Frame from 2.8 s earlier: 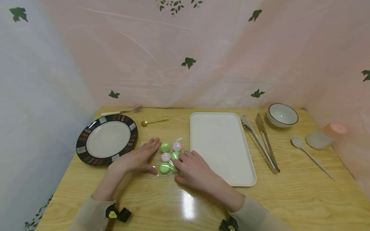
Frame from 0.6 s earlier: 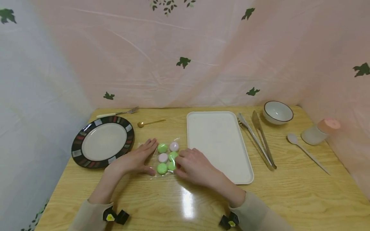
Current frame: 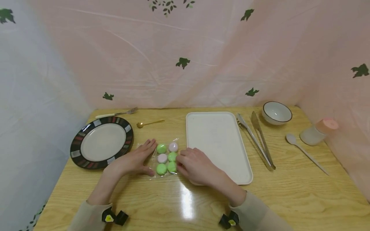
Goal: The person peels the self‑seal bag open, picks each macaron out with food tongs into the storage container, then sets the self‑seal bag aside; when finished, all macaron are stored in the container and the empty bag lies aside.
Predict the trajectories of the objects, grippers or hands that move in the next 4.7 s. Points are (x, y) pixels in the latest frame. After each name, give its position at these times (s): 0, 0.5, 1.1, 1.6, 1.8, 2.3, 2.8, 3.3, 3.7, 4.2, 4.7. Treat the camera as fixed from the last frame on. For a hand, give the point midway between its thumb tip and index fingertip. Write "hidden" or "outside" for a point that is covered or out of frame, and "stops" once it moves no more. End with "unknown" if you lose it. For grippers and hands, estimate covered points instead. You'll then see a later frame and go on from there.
right hand: (179, 167) (180, 167) (181, 164) (180, 162) (179, 161) (183, 158) (178, 157) (181, 154) (178, 156) (180, 153) (177, 153)

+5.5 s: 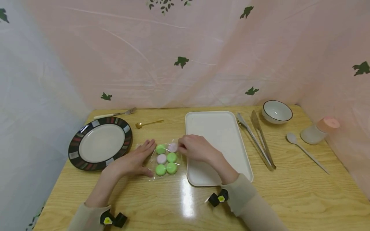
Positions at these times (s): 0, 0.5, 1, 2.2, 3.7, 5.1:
right hand: (181, 150) (177, 150) (180, 149) (180, 147) (188, 147) (230, 135)

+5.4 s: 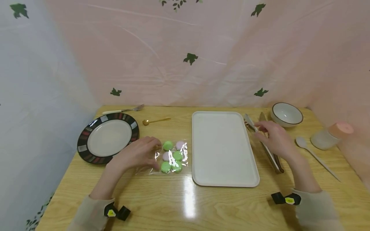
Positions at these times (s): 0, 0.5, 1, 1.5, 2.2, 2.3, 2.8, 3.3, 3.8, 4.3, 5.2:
metal food tongs: (265, 143) (265, 143) (265, 143) (265, 143) (265, 143) (265, 143) (265, 143) (265, 143) (265, 143) (266, 142) (272, 139)
left hand: (161, 158) (160, 158) (160, 156) (161, 156) (161, 156) (161, 156) (159, 154) (159, 150) (158, 149) (158, 147) (160, 150)
right hand: (254, 130) (257, 126) (259, 128) (259, 130) (259, 132) (259, 132) (258, 132) (259, 132) (259, 132) (261, 132) (266, 130)

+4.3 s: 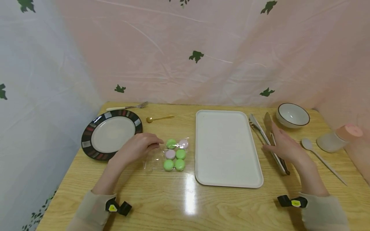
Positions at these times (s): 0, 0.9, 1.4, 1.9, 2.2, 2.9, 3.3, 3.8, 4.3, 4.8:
metal food tongs: (271, 143) (277, 140) (275, 131) (246, 135) (238, 137) (233, 145) (234, 144) (235, 148) (228, 150) (220, 146)
right hand: (266, 133) (272, 131) (269, 127) (240, 135) (231, 137) (226, 146) (227, 146) (228, 150) (221, 154) (215, 149)

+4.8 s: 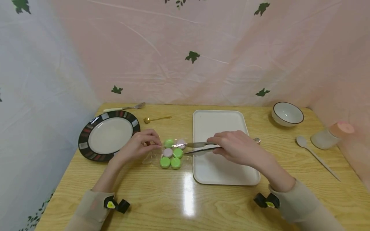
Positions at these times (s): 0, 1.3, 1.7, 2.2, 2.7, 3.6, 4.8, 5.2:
metal food tongs: (218, 145) (216, 144) (218, 143) (215, 142) (218, 140) (206, 143) stops
right hand: (212, 148) (211, 150) (212, 149) (209, 147) (212, 145) (200, 147) stops

